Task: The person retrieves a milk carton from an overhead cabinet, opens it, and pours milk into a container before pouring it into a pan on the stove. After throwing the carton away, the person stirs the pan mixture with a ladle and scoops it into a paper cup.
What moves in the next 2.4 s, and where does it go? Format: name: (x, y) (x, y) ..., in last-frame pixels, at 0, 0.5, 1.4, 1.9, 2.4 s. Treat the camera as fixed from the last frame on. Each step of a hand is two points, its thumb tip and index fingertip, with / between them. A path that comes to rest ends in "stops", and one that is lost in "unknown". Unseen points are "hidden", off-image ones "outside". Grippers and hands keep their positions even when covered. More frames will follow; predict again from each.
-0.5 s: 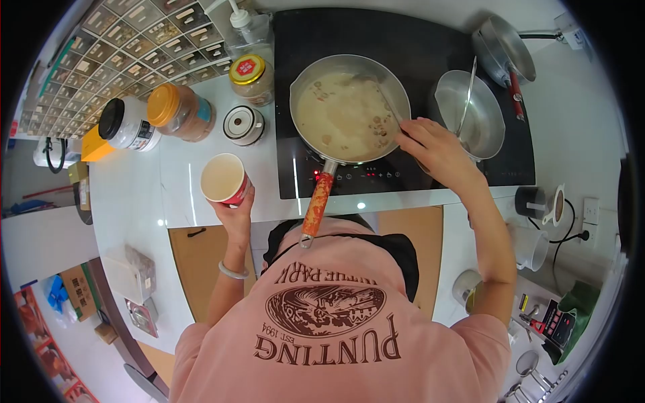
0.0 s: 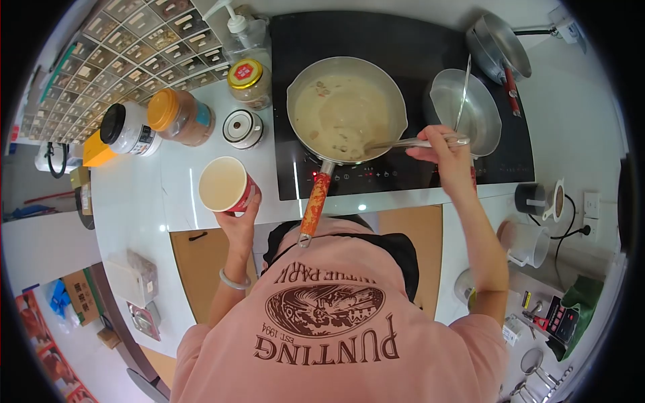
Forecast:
red paper cup: (228, 186) (230, 191) (252, 165) (317, 117) (312, 95)
metal ladle: (393, 144) (394, 106) (359, 127) (409, 74) (368, 121)
left hand: (258, 195)/(227, 181) (261, 199)/(239, 183) (270, 186)/(234, 155) (317, 151)/(291, 103) (325, 132)/(280, 84)
right hand: (427, 131)/(418, 136) (410, 142)/(409, 132) (406, 108)/(398, 114) (488, 47)/(472, 55) (420, 224)/(428, 217)

